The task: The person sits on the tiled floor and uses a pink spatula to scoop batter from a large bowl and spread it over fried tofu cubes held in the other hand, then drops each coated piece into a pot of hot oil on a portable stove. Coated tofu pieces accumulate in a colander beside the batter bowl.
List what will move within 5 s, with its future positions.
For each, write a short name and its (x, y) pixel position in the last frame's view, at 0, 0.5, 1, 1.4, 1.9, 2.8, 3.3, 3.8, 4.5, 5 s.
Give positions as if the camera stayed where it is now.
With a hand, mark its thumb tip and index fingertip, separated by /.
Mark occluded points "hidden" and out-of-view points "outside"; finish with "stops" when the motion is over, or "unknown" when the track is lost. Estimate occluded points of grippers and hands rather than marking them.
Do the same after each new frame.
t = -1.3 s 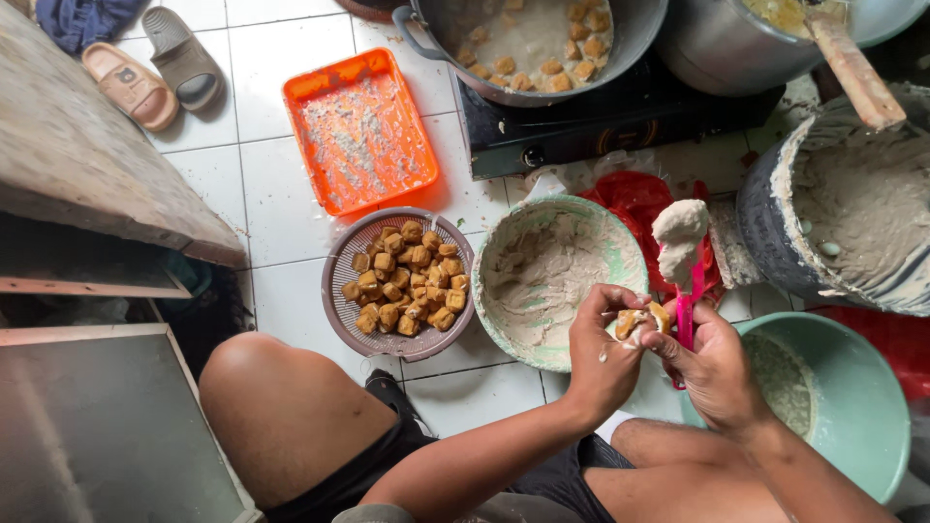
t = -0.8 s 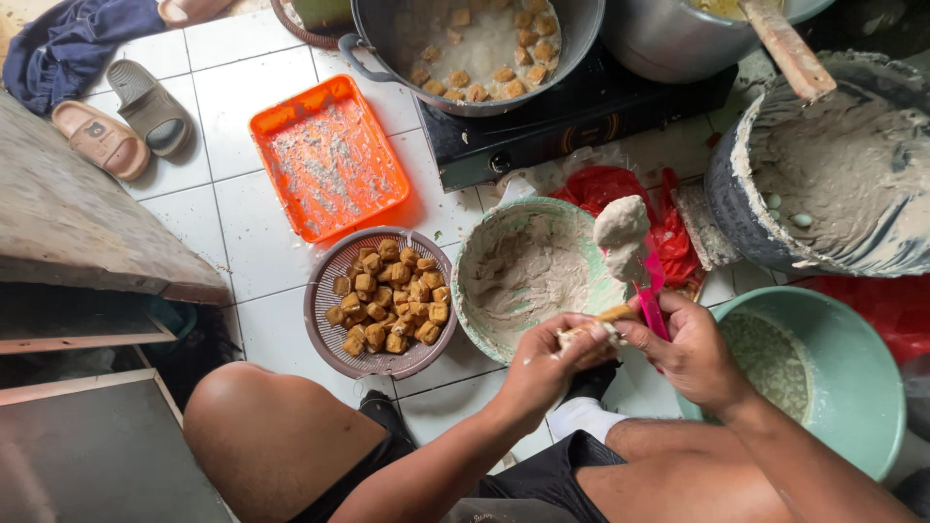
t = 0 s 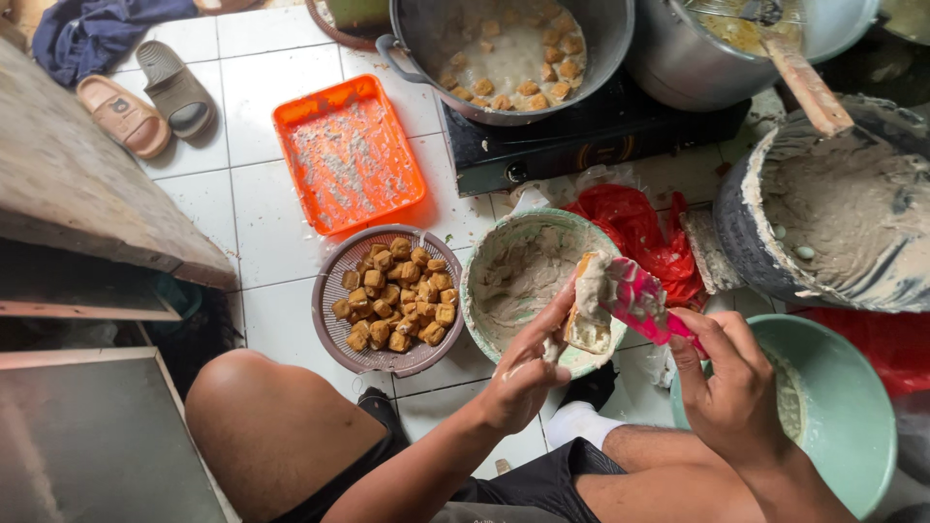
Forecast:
pink spatula: (650, 311) (670, 297) (624, 318) (658, 310) (665, 304) (582, 323) (577, 297) (626, 274) (634, 309) (651, 309)
fried tofu cube: (587, 298) (558, 266) (561, 293) (492, 286) hidden hidden hidden hidden hidden hidden
fried tofu cube: hidden hidden hidden hidden hidden hidden hidden (508, 325) (557, 341) (605, 358)
left hand: (568, 365)/(582, 278) (578, 292)/(568, 255) (569, 316)/(561, 275) (498, 283)/(503, 279) (435, 192)/(439, 182) (415, 354)/(406, 348) (416, 320)/(407, 317) (523, 332)/(507, 323) (595, 359)/(602, 345) (592, 354)/(583, 338)
right hand: (675, 334)/(677, 310) (685, 329)/(694, 304) (643, 354)/(634, 339) (668, 339)/(629, 344) (676, 331)/(638, 333) (575, 312)/(568, 314) (570, 293)/(568, 292) (608, 308)/(616, 312) (605, 334)/(607, 336) (621, 352)/(625, 346)

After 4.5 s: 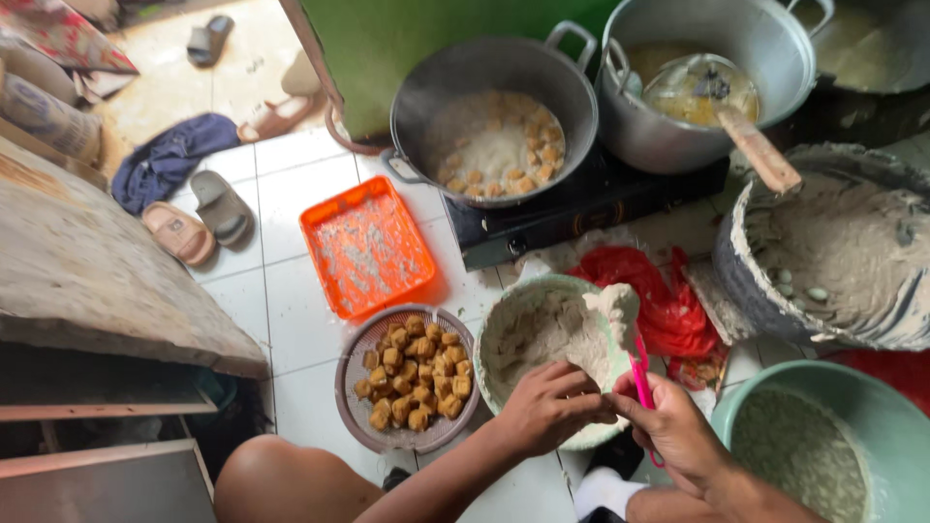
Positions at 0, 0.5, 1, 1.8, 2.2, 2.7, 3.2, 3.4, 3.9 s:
pink spatula: (638, 368) (653, 366) (643, 367) (633, 360) (665, 356) (628, 374) (668, 345) (666, 346) (687, 355)
fried tofu cube: (569, 406) (614, 419) (598, 413) (576, 344) (593, 354) (556, 340) (530, 335) hidden hidden
left hand: (603, 422)/(606, 407) (598, 417)/(588, 401) (600, 403)/(606, 403) (579, 363)/(578, 330) (590, 386)/(584, 331) (568, 353)/(552, 323) (532, 327)/(540, 321) (483, 245)/(469, 232) (433, 403)/(411, 392)
right hand: (613, 395)/(616, 396) (630, 412)/(634, 405) (611, 415)/(619, 402) (660, 383)/(651, 354) (684, 378)/(680, 345) (653, 400)/(643, 383) (681, 377)/(656, 362) (680, 371)/(650, 360) (703, 368)/(665, 378)

